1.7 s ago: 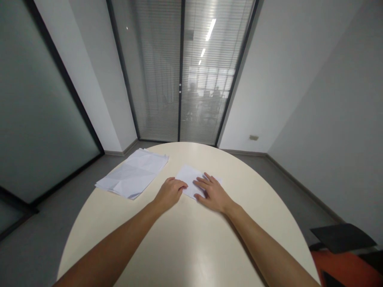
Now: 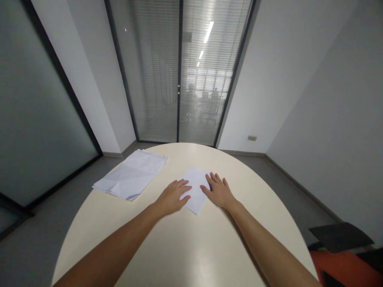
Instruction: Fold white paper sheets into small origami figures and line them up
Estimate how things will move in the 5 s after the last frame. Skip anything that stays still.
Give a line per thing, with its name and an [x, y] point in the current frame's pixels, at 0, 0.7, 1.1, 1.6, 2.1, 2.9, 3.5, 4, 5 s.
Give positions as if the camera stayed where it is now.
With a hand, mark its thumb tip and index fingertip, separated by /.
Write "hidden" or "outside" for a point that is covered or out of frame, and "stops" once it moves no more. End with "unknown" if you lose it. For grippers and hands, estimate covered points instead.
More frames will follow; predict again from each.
folded white paper sheet: [194, 190] [193, 192] [197, 195] [199, 194] [194, 186] [195, 179] stops
left hand: [189, 197]/[192, 189] [189, 203]/[195, 190] [187, 210]/[197, 198] [190, 209]/[197, 196] [189, 194]/[189, 183] [191, 200]/[193, 188] [190, 195]/[190, 191] [186, 186]/[187, 185] [180, 185]/[183, 173]
right hand: [201, 187]/[205, 176] [198, 189]/[196, 178] [203, 184]/[203, 176] [207, 183]/[208, 173] [200, 188]/[203, 177] [197, 193]/[193, 180] [195, 195]/[193, 186] [197, 190]/[195, 190] [199, 192]/[192, 179]

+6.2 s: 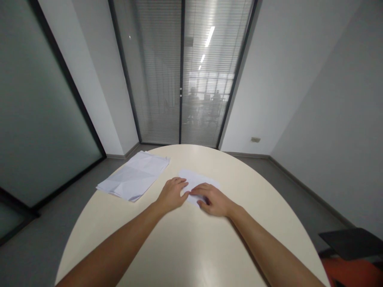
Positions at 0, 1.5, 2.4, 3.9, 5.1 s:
right hand: [200, 202]/[189, 195] [201, 204]/[194, 188] [200, 201]/[195, 185] [203, 192]/[199, 185] [202, 194]/[199, 187]

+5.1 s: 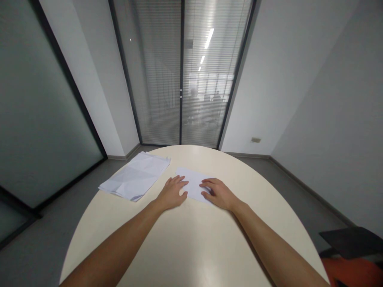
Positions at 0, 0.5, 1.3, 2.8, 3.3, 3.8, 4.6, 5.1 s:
folded white paper sheet: [195, 185] [195, 183] [195, 181] [198, 183] [194, 190] [196, 189] [196, 202] [193, 195]
left hand: [186, 193]/[188, 182] [186, 191]/[189, 188] [188, 194]/[189, 195] [191, 199]/[197, 198] [194, 201]/[195, 188] [190, 193]/[192, 191] [193, 201]/[195, 189] [188, 190]/[192, 191]
right hand: [203, 194]/[199, 187] [202, 202]/[198, 193] [205, 184]/[204, 183] [201, 193]/[197, 183] [202, 198]/[194, 186] [202, 203]/[199, 191] stops

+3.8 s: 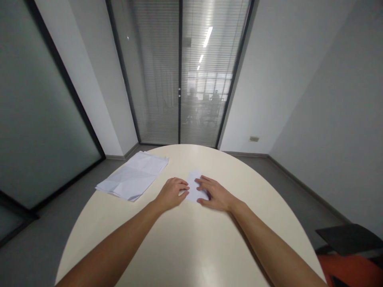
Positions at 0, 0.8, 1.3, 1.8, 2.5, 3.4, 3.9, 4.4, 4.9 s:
folded white paper sheet: [194, 187] [194, 200] [191, 194] [193, 193] [198, 199] [193, 187] stops
left hand: [188, 191]/[190, 190] [191, 200]/[193, 188] [186, 189]/[190, 190] [188, 193]/[192, 191] [189, 198]/[194, 198] [185, 190]/[188, 189] [190, 200]/[190, 189] [189, 196]/[190, 190] [188, 189]/[190, 188]
right hand: [200, 202]/[197, 190] [197, 201]/[196, 187] [197, 202]/[195, 182] [198, 202]/[196, 184] [204, 195]/[196, 183] [205, 188]/[199, 183] [202, 199]/[197, 187] [202, 197]/[198, 190] [202, 191]/[199, 191]

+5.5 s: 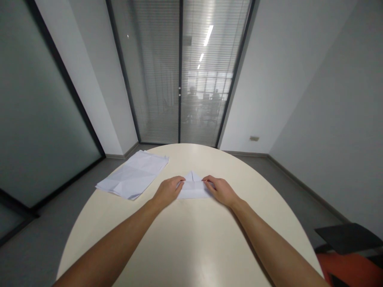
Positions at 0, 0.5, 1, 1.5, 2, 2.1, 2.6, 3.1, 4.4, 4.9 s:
folded white paper sheet: [193, 187] [193, 187] [193, 187] [192, 187] [192, 185] [192, 186] [190, 194] [191, 195] [191, 197] [192, 189]
left hand: [182, 183]/[186, 182] [180, 185]/[187, 183] [183, 188]/[188, 190] [182, 189]/[188, 190] [184, 186]/[186, 183] [185, 186]/[186, 182] [188, 189]/[187, 182] [189, 194]/[186, 182] [191, 201]/[191, 185] [192, 206]/[194, 190]
right hand: [206, 182]/[202, 182] [207, 185]/[200, 184] [203, 186]/[197, 184] [194, 198]/[188, 185] [197, 199]/[192, 185] [197, 201]/[192, 186] [198, 202]/[192, 201] [198, 206]/[191, 188] [197, 196]/[193, 192] [200, 190]/[195, 187]

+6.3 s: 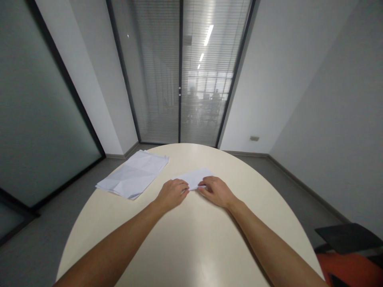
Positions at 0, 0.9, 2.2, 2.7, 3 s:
left hand: [188, 191]/[190, 189] [182, 181]/[184, 182] [177, 182]/[179, 177] [189, 189]/[194, 188] [191, 192]/[196, 192]
right hand: [199, 188]/[199, 187] [207, 180]/[204, 180] [213, 180]/[212, 170] [209, 180]/[206, 174] [196, 190]/[193, 181]

